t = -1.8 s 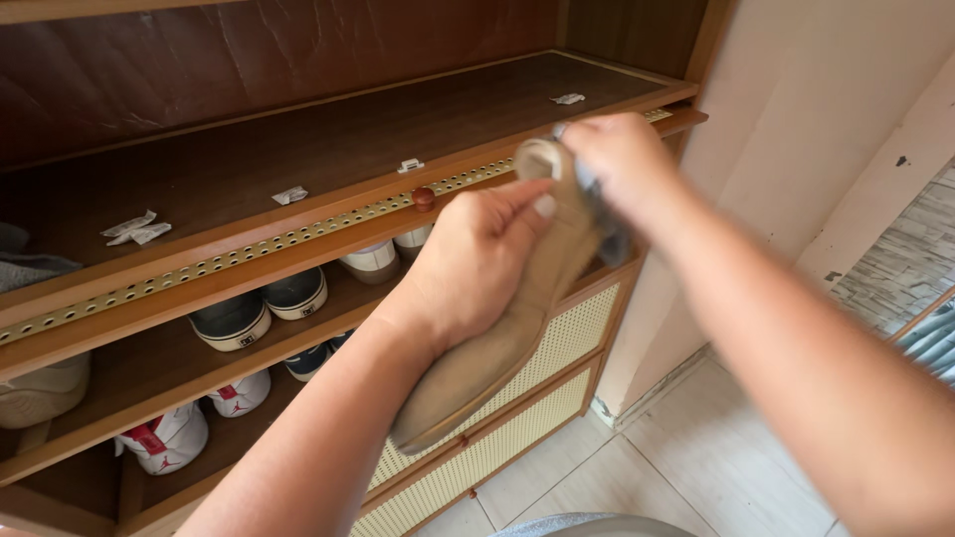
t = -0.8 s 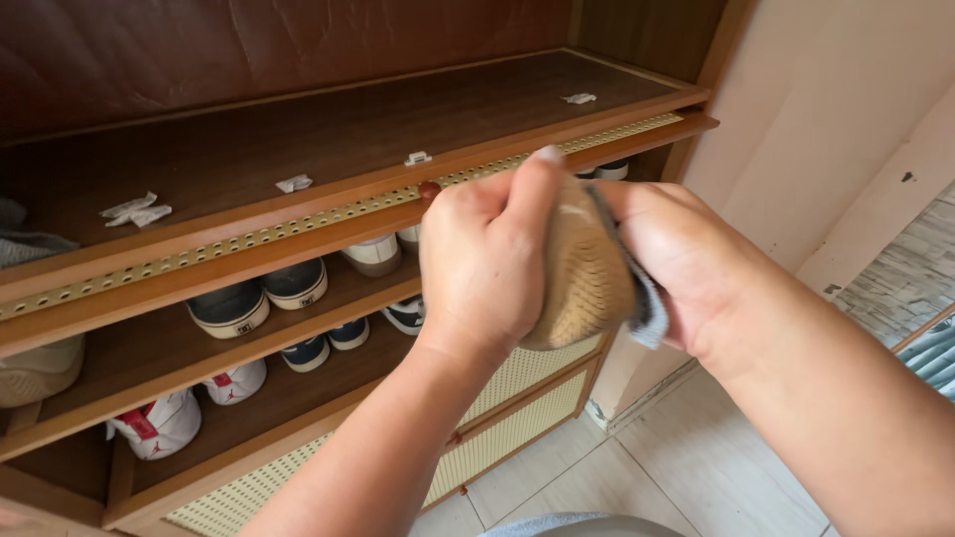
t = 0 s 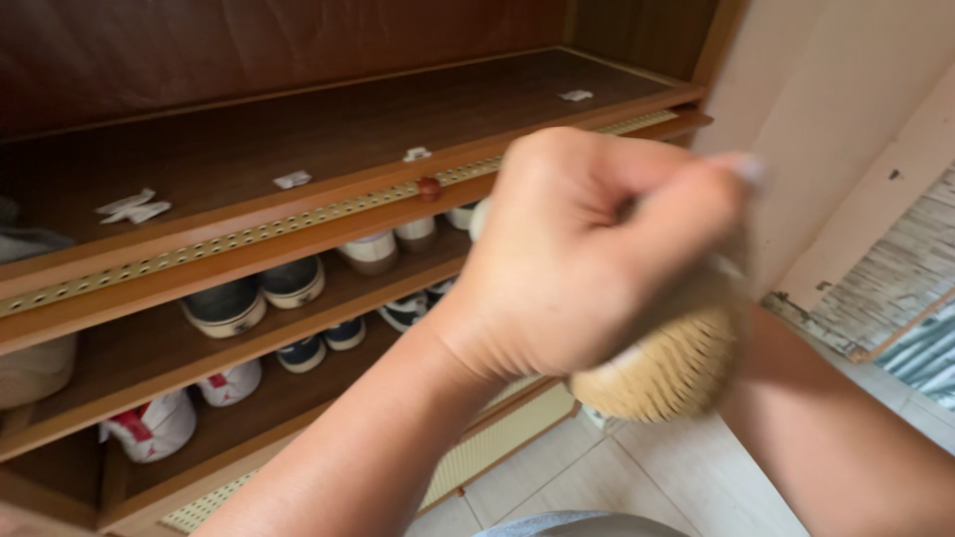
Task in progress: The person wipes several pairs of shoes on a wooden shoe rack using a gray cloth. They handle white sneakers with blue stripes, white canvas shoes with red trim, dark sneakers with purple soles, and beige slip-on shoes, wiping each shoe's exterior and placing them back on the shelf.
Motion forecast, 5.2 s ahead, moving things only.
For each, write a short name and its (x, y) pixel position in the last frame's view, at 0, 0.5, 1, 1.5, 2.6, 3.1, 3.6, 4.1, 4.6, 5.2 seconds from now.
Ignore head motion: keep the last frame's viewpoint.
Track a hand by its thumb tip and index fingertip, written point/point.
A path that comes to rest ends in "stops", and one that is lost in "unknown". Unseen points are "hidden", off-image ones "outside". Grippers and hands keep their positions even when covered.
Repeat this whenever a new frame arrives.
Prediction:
beige slip-on shoe: (671, 340) (411, 261) (162, 158) (98, 158) (115, 168) stops
beige slip-on shoe: (34, 373) (34, 373) (34, 373) (34, 373) (34, 373) (34, 373) (92, 389) (166, 411) (502, 275) (589, 267)
blue-gray cleaning cloth: (590, 276) (537, 266) (265, 228) (213, 218) (395, 250) (467, 327) (467, 360) (491, 349) (588, 238) (612, 322)
left hand: (747, 165)/(713, 278) (432, 118)/(412, 180) (79, 107)/(86, 108) (106, 228)/(60, 178) (319, 447)/(320, 433) (164, 375)/(131, 355) (134, 346)/(93, 344) (174, 425)/(144, 458) (471, 199)/(445, 240) (554, 161)/(561, 211)
right hand: (608, 187)/(577, 217) (483, 171)/(436, 145) (163, 220)/(201, 123) (115, 212)/(154, 85) (368, 253)/(375, 211) (447, 331)/(450, 293) (443, 362)/(448, 326) (469, 350)/(473, 317) (627, 208)/(604, 190) (641, 246)/(591, 220)

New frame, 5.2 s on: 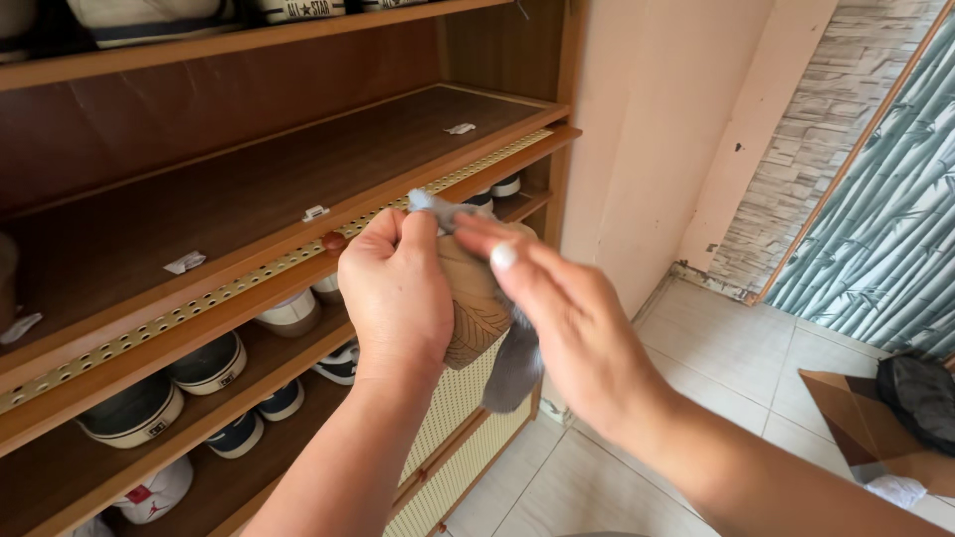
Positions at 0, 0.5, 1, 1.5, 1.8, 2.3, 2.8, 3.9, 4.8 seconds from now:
beige slip-on shoe: (472, 303) (492, 319) (327, 407) (207, 492) (223, 464) (68, 445) outside (302, 328) (119, 433)
blue-gray cleaning cloth: (512, 343) (532, 357) (414, 266) (386, 257) (382, 456) (358, 345) (344, 202) (471, 179) (321, 298)
left hand: (425, 204)/(443, 249) (468, 224)/(454, 273) (371, 273)/(371, 319) (320, 303)/(325, 350) (296, 283)/(305, 325) (222, 256)/(226, 311) (126, 291)/(70, 355) (240, 284)/(322, 256) (240, 259)/(382, 230)
right hand: (518, 269)/(474, 250) (513, 238)/(479, 235) (449, 272)/(424, 254) (430, 265)/(411, 276) (367, 306)/(340, 292) (335, 251)/(315, 262) (369, 195)/(369, 200) (459, 194)/(472, 159) (254, 254)/(237, 245)

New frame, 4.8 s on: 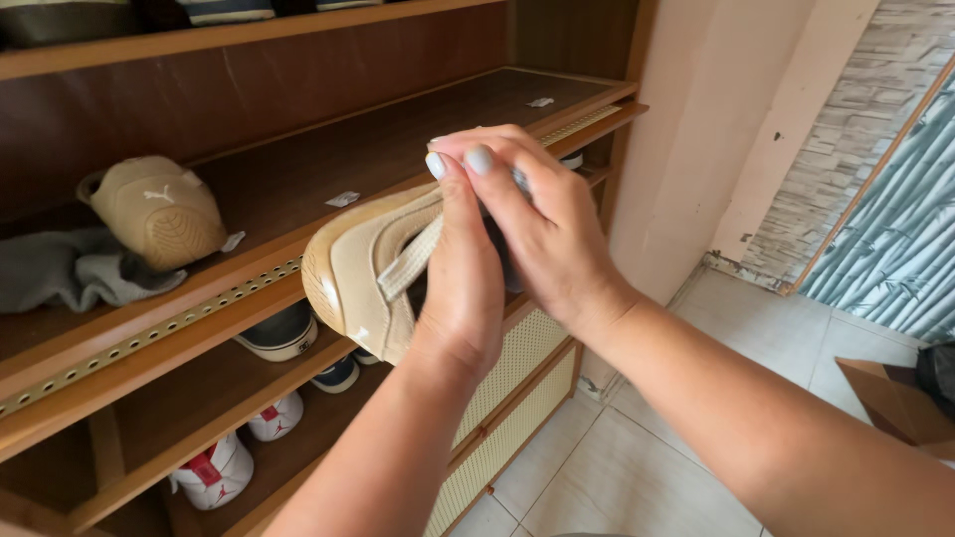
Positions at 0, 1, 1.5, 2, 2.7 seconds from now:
beige slip-on shoe: (391, 268) (469, 239) (498, 348) (517, 366) (520, 354)
blue-gray cleaning cloth: (518, 186) (632, 188) (455, 219) (480, 243) (536, 165)
left hand: (451, 158)/(527, 157) (431, 180)/(492, 196) (488, 255)/(507, 277) (481, 261)/(491, 277) (513, 185)/(548, 215)
right hand: (483, 144)/(452, 146) (669, 121)/(661, 132) (462, 197)/(426, 194) (493, 237)/(452, 228) (515, 161)/(523, 184)

